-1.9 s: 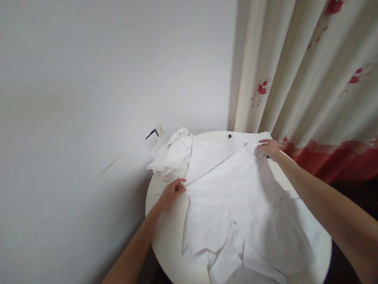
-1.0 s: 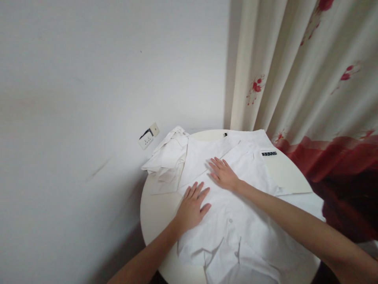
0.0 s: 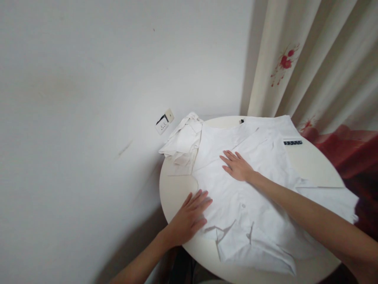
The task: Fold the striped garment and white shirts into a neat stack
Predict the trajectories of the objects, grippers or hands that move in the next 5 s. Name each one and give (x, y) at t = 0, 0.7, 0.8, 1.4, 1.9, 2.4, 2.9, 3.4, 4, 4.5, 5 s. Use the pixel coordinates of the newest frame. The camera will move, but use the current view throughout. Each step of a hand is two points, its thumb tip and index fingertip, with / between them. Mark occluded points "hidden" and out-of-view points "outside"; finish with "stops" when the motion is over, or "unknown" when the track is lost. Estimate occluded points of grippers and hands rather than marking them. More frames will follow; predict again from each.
white button-up shirt: (247, 188) (247, 187) (246, 187) (244, 187) (244, 188) (245, 189) (242, 187) (239, 184) (242, 183) (253, 186) (247, 186)
left hand: (204, 215)/(211, 198) (213, 185)/(217, 173) (214, 186)/(219, 175) (216, 190)/(221, 176) (227, 176)/(229, 165) (230, 176)/(234, 166) (230, 175)/(234, 165) (229, 173)/(233, 164) (228, 173)/(233, 164) (220, 161)/(221, 154) (232, 159)/(233, 159)
right hand: (223, 166)/(220, 157) (224, 165)/(221, 155) (225, 164)/(222, 153) (232, 168)/(228, 157) unknown

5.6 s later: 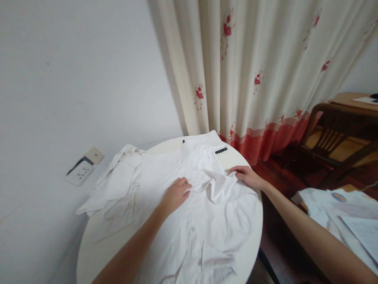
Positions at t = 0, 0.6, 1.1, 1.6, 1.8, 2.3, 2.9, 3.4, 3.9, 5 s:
left hand: (188, 191)/(193, 189) (147, 171)/(150, 166) (136, 182)/(136, 181) (130, 168)/(130, 165) (134, 164)/(134, 160) (147, 171)/(147, 162) (152, 168)/(148, 160) (155, 169)/(152, 163) (154, 166)/(152, 160) unknown
right hand: (236, 175)/(230, 172) (226, 171)/(229, 176) (218, 178)/(216, 179) (216, 179)/(217, 178) (217, 176)/(218, 174) (219, 176)/(219, 173) (222, 173)/(221, 172) (225, 190)/(224, 189) (249, 224)/(246, 228) (228, 183)/(227, 174)

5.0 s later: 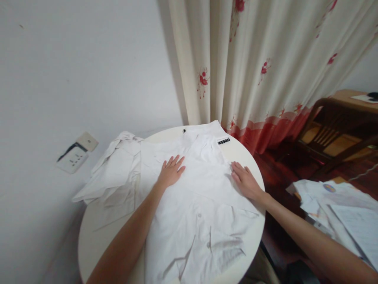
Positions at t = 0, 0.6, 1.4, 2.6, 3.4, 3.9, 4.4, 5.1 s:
white button-up shirt: (195, 199) (196, 199) (197, 202) (195, 206) (196, 208) (199, 209) (198, 227) (191, 200)
right hand: (232, 173)/(230, 165) (228, 164)/(229, 165) (236, 160)/(236, 160) (218, 187)/(216, 174) (249, 263)/(228, 230) (239, 252)/(227, 247) outside (211, 204)/(214, 203)

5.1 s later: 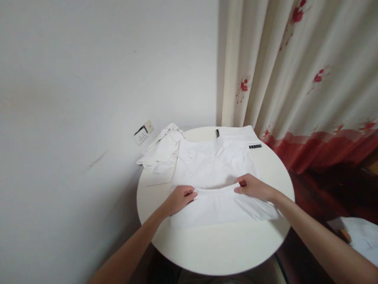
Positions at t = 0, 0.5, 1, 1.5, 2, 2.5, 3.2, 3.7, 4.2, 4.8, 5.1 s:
white button-up shirt: (217, 183) (218, 182) (218, 182) (218, 185) (219, 194) (220, 195) (219, 192) (219, 193) (220, 193) stops
left hand: (198, 195)/(190, 202) (181, 206)/(182, 203) (179, 204)/(173, 214) (175, 217)/(171, 227) (171, 255)/(171, 259) (199, 245)/(206, 227) (203, 227)/(207, 221) (226, 253)/(227, 224) (196, 257)/(199, 231) (166, 262)/(176, 251) (168, 261)/(174, 259)
right hand: (234, 192)/(237, 193) (255, 195)/(257, 200) (258, 195)/(264, 203) (272, 213)/(273, 220) (282, 245)/(287, 249) (256, 238)/(248, 225) (240, 218)/(237, 219) (233, 242)/(224, 219) (269, 235)/(264, 213) (285, 258)/(273, 247) (284, 252)/(276, 245)

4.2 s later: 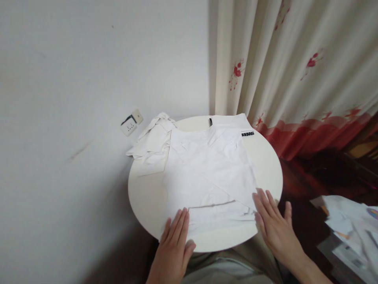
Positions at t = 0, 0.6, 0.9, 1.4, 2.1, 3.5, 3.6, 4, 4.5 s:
white button-up shirt: (211, 179) (212, 179) (213, 179) (214, 180) (211, 179) (209, 200) (209, 196) (210, 179) (212, 179)
left hand: (188, 239)/(191, 216) (159, 246)/(169, 236) (161, 245)/(167, 243) (162, 238)/(165, 243) (161, 248)/(174, 237) (142, 248)/(143, 258) (145, 227)/(148, 236) (167, 174)/(166, 181) (174, 169)/(175, 172)
right hand: (258, 215)/(253, 195) (271, 233)/(261, 225) (270, 229)/(264, 223) (269, 225)/(268, 225) (275, 223)/(265, 218) (289, 237)/(295, 245) unknown

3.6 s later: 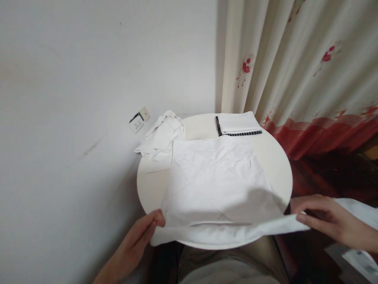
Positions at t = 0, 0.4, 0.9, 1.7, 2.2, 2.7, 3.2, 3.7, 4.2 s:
white button-up shirt: (217, 194) (217, 177) (218, 177) (217, 176) stops
left hand: (156, 223)/(158, 231) (174, 171)/(174, 178) (181, 167)/(182, 170) (210, 169)/(209, 169) (222, 189)/(229, 173) (222, 188)/(228, 172) (224, 190)/(227, 183) (207, 169)/(204, 172) (206, 171)/(203, 174)

